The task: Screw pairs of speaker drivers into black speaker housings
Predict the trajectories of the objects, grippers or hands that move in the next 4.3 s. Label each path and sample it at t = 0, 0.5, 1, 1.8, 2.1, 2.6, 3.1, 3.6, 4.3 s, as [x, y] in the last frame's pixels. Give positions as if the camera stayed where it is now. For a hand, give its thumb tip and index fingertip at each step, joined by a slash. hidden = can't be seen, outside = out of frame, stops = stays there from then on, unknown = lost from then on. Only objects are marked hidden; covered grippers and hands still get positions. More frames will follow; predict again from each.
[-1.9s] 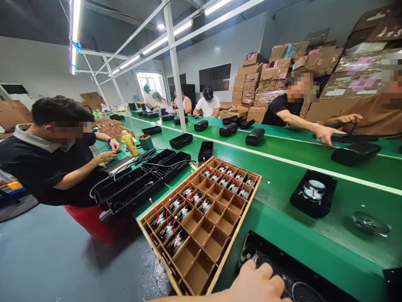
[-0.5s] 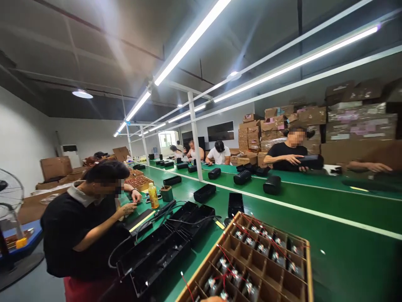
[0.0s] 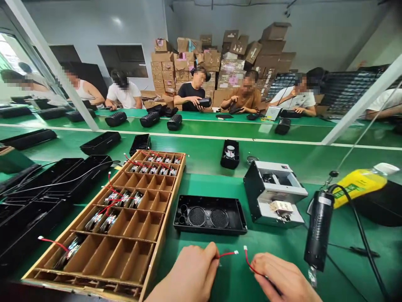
speaker driver with red wire: hidden [202, 267] [192, 261] [192, 205] [198, 214] [198, 217] stops
speaker driver with red wire: hidden [249, 275] [245, 244] [241, 206] [224, 213] [220, 217] [221, 219] stops
left hand: [211, 261]/[214, 267] [200, 277]/[206, 252] [182, 271]/[197, 246] [185, 207]/[194, 196] [191, 217]/[197, 209] [194, 219]/[198, 211] [197, 219]/[201, 209] stops
right hand: [258, 275]/[253, 281] [252, 280]/[243, 272] unknown

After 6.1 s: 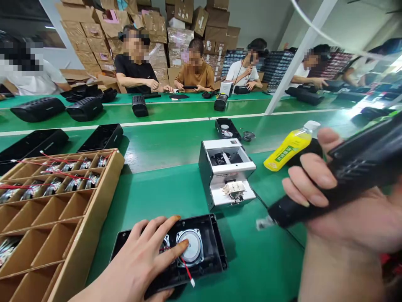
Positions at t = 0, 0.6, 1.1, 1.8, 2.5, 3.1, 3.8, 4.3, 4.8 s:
black speaker housing: [171, 252] [173, 252] [175, 250] [175, 251] [175, 251] [174, 250] [179, 248] [182, 249] [185, 249]
black electric screwdriver: [342, 174] [302, 161] [260, 177] [228, 170] [226, 170] [212, 177] [294, 163] [293, 176] [204, 188]
left hand: [155, 277]/[189, 243] [160, 281]/[189, 245] [165, 282]/[189, 245] [165, 278]/[190, 243] [166, 277]/[191, 243] [163, 277]/[190, 242] [173, 275]/[194, 242] [154, 286]/[187, 250] [163, 293]/[188, 248]
right hand: outside/[304, 136] [334, 160]/[261, 149] unknown

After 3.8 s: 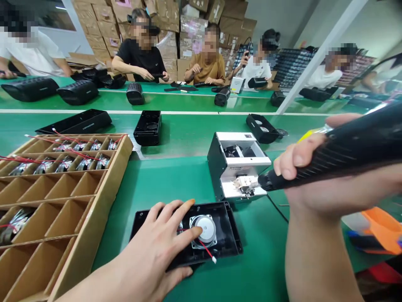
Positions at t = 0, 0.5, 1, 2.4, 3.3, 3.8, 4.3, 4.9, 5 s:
black speaker housing: [187, 235] [189, 237] [191, 238] [190, 240] [193, 236] [196, 241] stops
black electric screwdriver: [336, 153] [324, 169] [228, 174] [199, 173] [264, 166] [307, 161] [256, 177] [206, 167] [203, 168]
left hand: [180, 260]/[203, 230] [162, 269]/[197, 238] [171, 276]/[197, 236] [174, 275]/[196, 235] [179, 276]/[198, 240] [160, 293]/[184, 239] [156, 289]/[180, 247] [157, 281]/[185, 243] [157, 280]/[185, 244]

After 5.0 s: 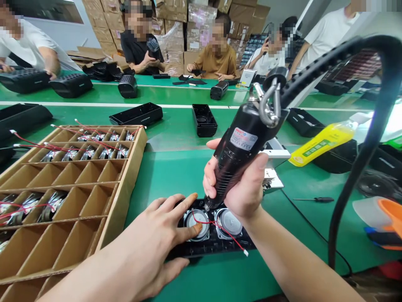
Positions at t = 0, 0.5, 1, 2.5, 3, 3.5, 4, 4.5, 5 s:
black speaker housing: [215, 228] [214, 229] [214, 227] [231, 227] [227, 228] [228, 228] [221, 228] stops
black electric screwdriver: [237, 153] [228, 157] [217, 155] hidden hidden hidden [282, 141] [255, 142] [247, 151]
left hand: [182, 259]/[205, 229] [183, 254]/[205, 230] [180, 248]/[203, 229] [212, 219]/[215, 225] [214, 225]/[214, 229] [226, 246]/[227, 221] [191, 237]/[197, 213] stops
right hand: [261, 151]/[207, 146] [253, 155]/[200, 153] [238, 157]/[197, 165] unknown

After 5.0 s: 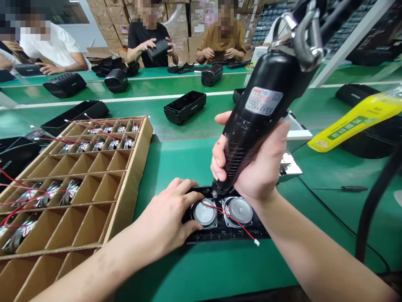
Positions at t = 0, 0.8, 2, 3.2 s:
black electric screwdriver: [253, 122] [232, 147] outside [189, 138]
left hand: [197, 222]/[204, 201] [196, 220]/[204, 203] [196, 211]/[201, 215] [188, 255]/[208, 213]
right hand: [299, 116]/[216, 121] [264, 146]/[199, 154] unknown

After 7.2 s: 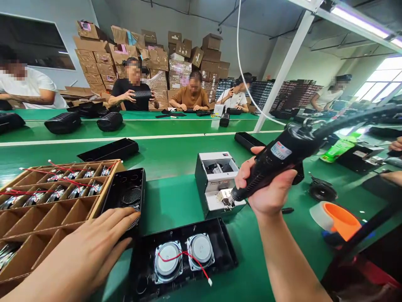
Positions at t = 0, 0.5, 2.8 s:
black speaker housing: [182, 256] [183, 256] [193, 255]
black electric screwdriver: [271, 164] [287, 166] [251, 245]
black speaker housing: [124, 198] [121, 208] [121, 208]
left hand: [127, 240]/[142, 219] [214, 299]/[207, 279] [188, 296]/[197, 259]
right hand: [295, 169]/[250, 152] [317, 170]/[258, 151] [269, 244]/[236, 224]

